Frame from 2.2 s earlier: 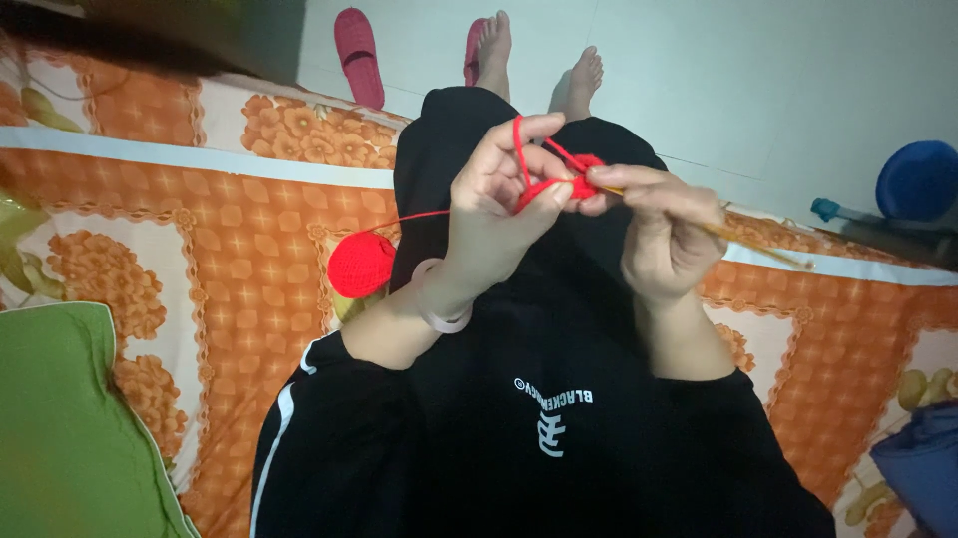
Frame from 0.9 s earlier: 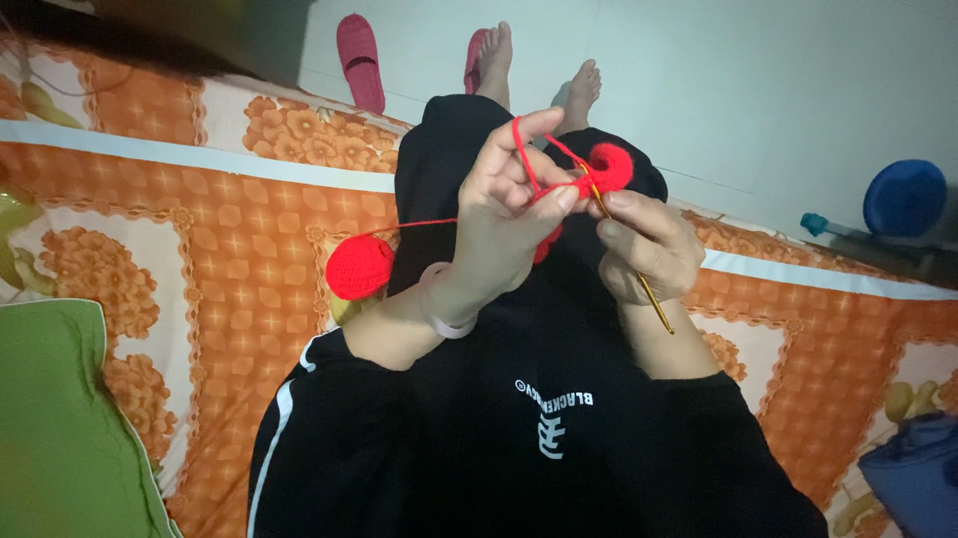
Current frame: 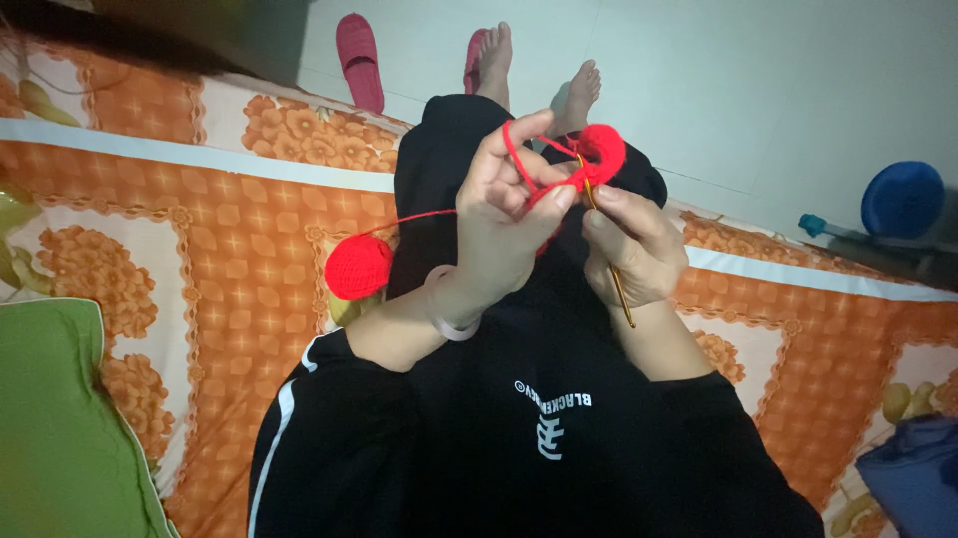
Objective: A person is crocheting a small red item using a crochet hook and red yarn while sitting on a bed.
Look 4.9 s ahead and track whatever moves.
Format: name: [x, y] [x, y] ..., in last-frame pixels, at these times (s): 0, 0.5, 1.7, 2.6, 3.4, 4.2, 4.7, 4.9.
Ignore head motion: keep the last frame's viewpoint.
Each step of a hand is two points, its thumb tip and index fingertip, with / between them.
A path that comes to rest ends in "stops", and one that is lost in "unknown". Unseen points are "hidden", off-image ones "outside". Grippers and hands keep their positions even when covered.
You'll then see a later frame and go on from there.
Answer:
gold crochet hook: [605, 241] [598, 234] [609, 239] [625, 239] [634, 231] [679, 239] [670, 193] [669, 199]
red crocheted piece: [584, 172] [577, 166] [575, 176] [574, 179] [575, 185] [556, 199] [563, 196] [572, 196]
left hand: [575, 191]/[543, 117] [583, 202]/[547, 138] [576, 201]/[549, 125] [582, 207]/[549, 127] [576, 203]/[554, 114] [581, 201]/[570, 116] [589, 204]/[589, 137] [592, 200]/[587, 133]
right hand: [588, 217]/[584, 219] [575, 207]/[577, 205] [589, 219]/[584, 215] [605, 224]/[601, 206] [614, 229]/[617, 210] [653, 218]/[637, 225] [653, 190]/[643, 193] [653, 197]/[644, 193]

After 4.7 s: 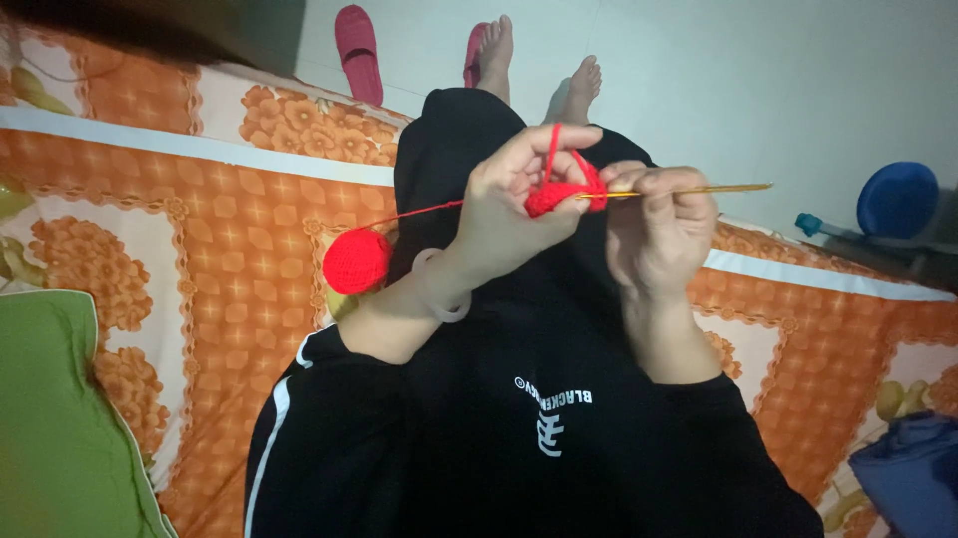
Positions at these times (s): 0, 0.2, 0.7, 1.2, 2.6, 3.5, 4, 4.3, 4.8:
gold crochet hook: [672, 191] [671, 198] [678, 226] [652, 238] [721, 203] [671, 168] [684, 165] [700, 160] [706, 153]
red crocheted piece: [566, 193] [575, 193] [574, 194] [590, 193] [561, 213] [576, 196] [601, 211] [613, 227] [643, 218]
left hand: [592, 201]/[592, 133] [595, 197]/[591, 129] [602, 198]/[598, 142] [603, 198]/[592, 132] [582, 207]/[610, 160] [592, 192]/[608, 146] [580, 198]/[606, 158] [553, 250]/[576, 236] [529, 177]/[542, 165]
right hand: [655, 187]/[645, 190] [655, 195]/[646, 190] [651, 215]/[648, 200] [619, 220]/[625, 207] [684, 192]/[661, 199] [652, 171]/[643, 172] [674, 167]/[657, 169] [695, 169]/[681, 168] [691, 155]/[683, 158]

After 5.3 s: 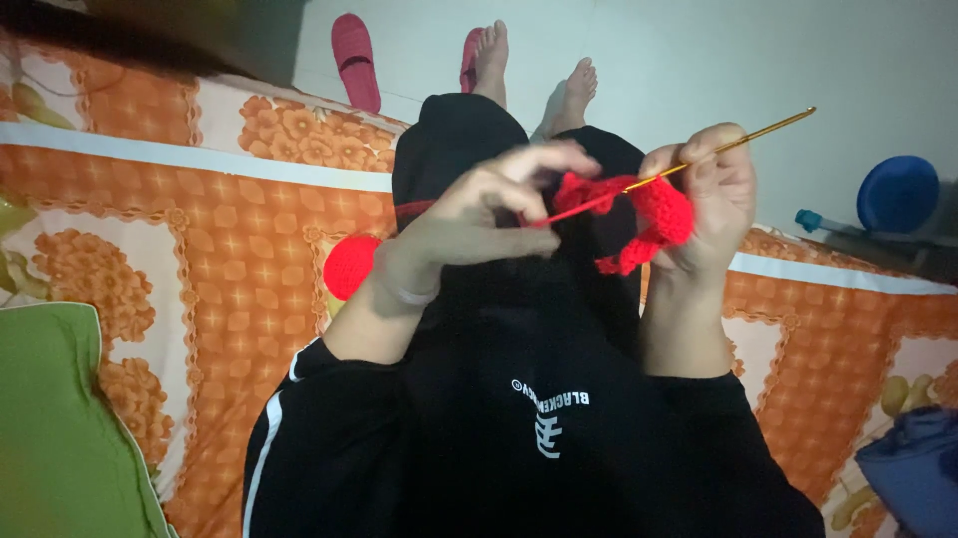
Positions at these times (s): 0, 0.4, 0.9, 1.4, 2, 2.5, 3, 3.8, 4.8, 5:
gold crochet hook: [717, 151] [691, 154] [698, 166] [702, 171] [716, 173] [714, 217] [680, 248] [621, 244] stops
red crocheted piece: [644, 215] [630, 219] [602, 220] [584, 209] [573, 209] [562, 198] [572, 202] [585, 177] [578, 176] [577, 176]
left hand: [559, 242]/[546, 254] [614, 234]/[581, 108] [592, 204]/[582, 112] [583, 194]/[569, 113] [576, 194]/[563, 117] [575, 194]/[558, 123] [578, 200]/[530, 97] [572, 195]/[506, 93] [571, 192]/[513, 83] [572, 192]/[509, 86]
right hand: [700, 157]/[688, 159] [679, 163]/[664, 163] [675, 170]/[661, 171] [677, 172]/[660, 173] [679, 170]/[662, 172] [663, 200]/[644, 195] [654, 232]/[649, 227] [612, 223]/[607, 216] [614, 230]/[609, 208] [612, 226]/[607, 208]

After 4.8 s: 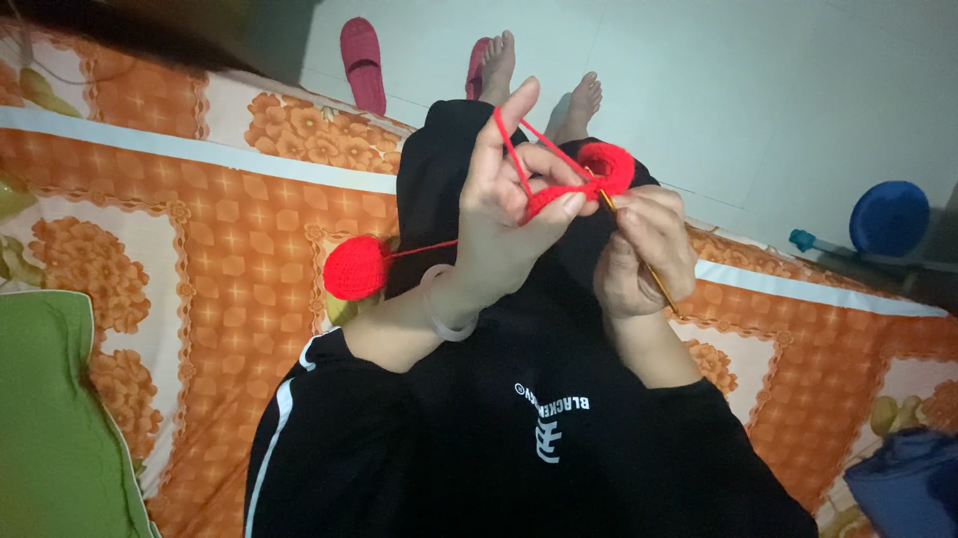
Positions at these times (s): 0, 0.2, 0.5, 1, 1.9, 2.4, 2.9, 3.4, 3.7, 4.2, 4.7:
gold crochet hook: [633, 242] [629, 245] [629, 237] [631, 204] [638, 214] [643, 230] [687, 240] [675, 198] [664, 207] [674, 231] [645, 247]
red crocheted piece: [588, 182] [588, 183] [586, 180] [581, 176] [563, 186] [567, 188] [557, 197] [558, 203] [566, 204] [567, 203] [585, 196]
left hand: [581, 198]/[529, 91] [582, 198]/[525, 93] [588, 195]/[525, 94] [590, 186]/[523, 88] [583, 197]/[532, 74] [583, 199]/[526, 79] [574, 200]/[546, 94] [572, 199]/[559, 102] [587, 207]/[561, 113] [584, 206]/[570, 121] [594, 206]/[546, 122]
right hand: [621, 237]/[618, 216] [619, 233]/[615, 215] [617, 229]/[617, 205] [621, 203]/[627, 178] [623, 216]/[620, 198] [626, 228]/[622, 219] [654, 222]/[641, 220] [661, 195]/[644, 196] [655, 209]/[639, 202] [650, 221]/[638, 210] [622, 227]/[624, 214]

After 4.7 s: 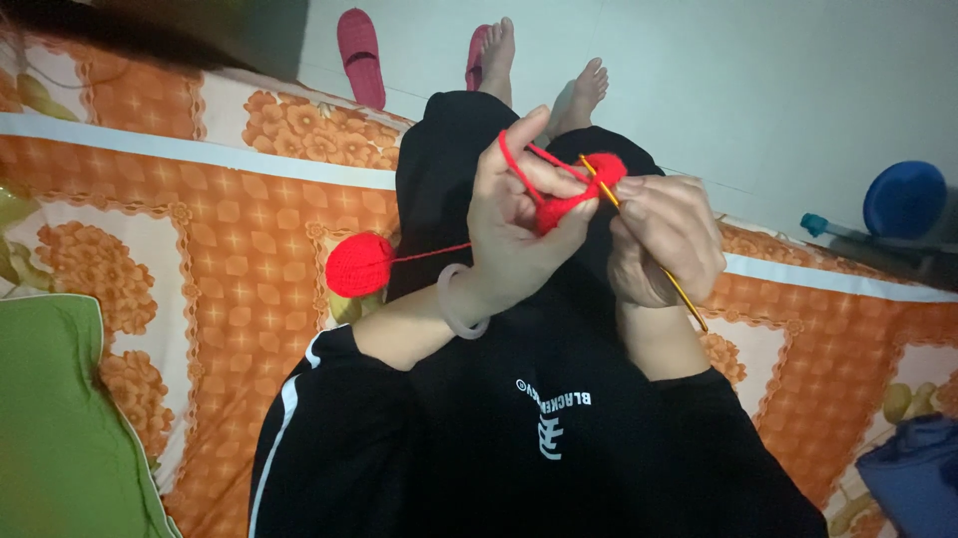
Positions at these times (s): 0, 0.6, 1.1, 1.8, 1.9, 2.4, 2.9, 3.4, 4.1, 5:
gold crochet hook: [644, 244] [654, 231] [651, 233] [707, 223] [714, 223] [721, 203] [703, 251] [685, 149] [669, 206] [675, 212]
red crocheted piece: [581, 191] [572, 188] [575, 189] [559, 201] [559, 203] [558, 217] [551, 202] [553, 203] [564, 208] [603, 226]
left hand: [591, 202]/[538, 116] [585, 193]/[550, 111] [584, 195]/[549, 102] [585, 199]/[571, 104] [583, 202]/[579, 113] [569, 215]/[605, 140] [564, 204]/[599, 122] [569, 209]/[609, 140] [589, 207]/[571, 125] [607, 218]/[604, 160]
right hand: [620, 223]/[622, 210] [627, 211]/[627, 205] [632, 221]/[634, 212] [672, 208]/[657, 206] [677, 210]/[662, 208] [680, 200]/[657, 203] [658, 229]/[640, 225] [661, 156]/[647, 167] [628, 195]/[645, 200] [647, 212]/[647, 207]

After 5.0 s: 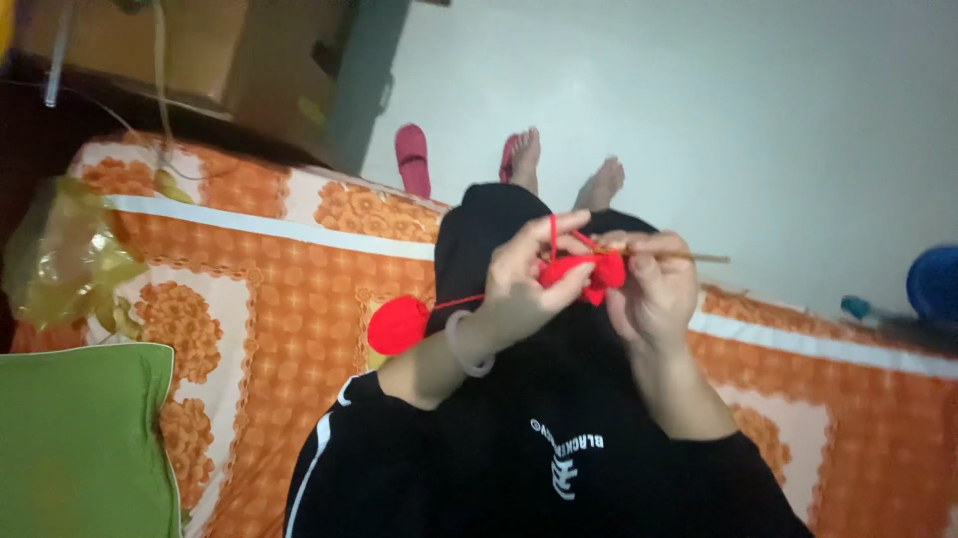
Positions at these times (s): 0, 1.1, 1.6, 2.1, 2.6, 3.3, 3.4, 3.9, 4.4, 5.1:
gold crochet hook: [659, 254] [650, 224] [654, 218] [686, 225] [676, 281] [635, 291] [627, 292] [609, 293] [616, 282] [616, 278]
red crocheted piece: [587, 272] [565, 242] [558, 251] [554, 243] [549, 237] [559, 238] [561, 239] [568, 233] [561, 231] [550, 228]
left hand: [590, 265]/[582, 212] [568, 256]/[558, 194] [563, 244]/[555, 185] [562, 244]/[553, 186] [570, 247]/[556, 190] [557, 240]/[539, 177] [556, 238]/[544, 176] [561, 245]/[541, 178] [562, 248]/[535, 181] [563, 242]/[531, 183]
right hand: [632, 255]/[632, 250] [620, 223]/[616, 224] [632, 223]/[626, 222] [635, 230]/[627, 229] [615, 248]/[603, 248] [602, 265]/[582, 270] [598, 265]/[581, 270] [579, 261]/[574, 263] [583, 256]/[582, 254] [577, 251]/[584, 245]

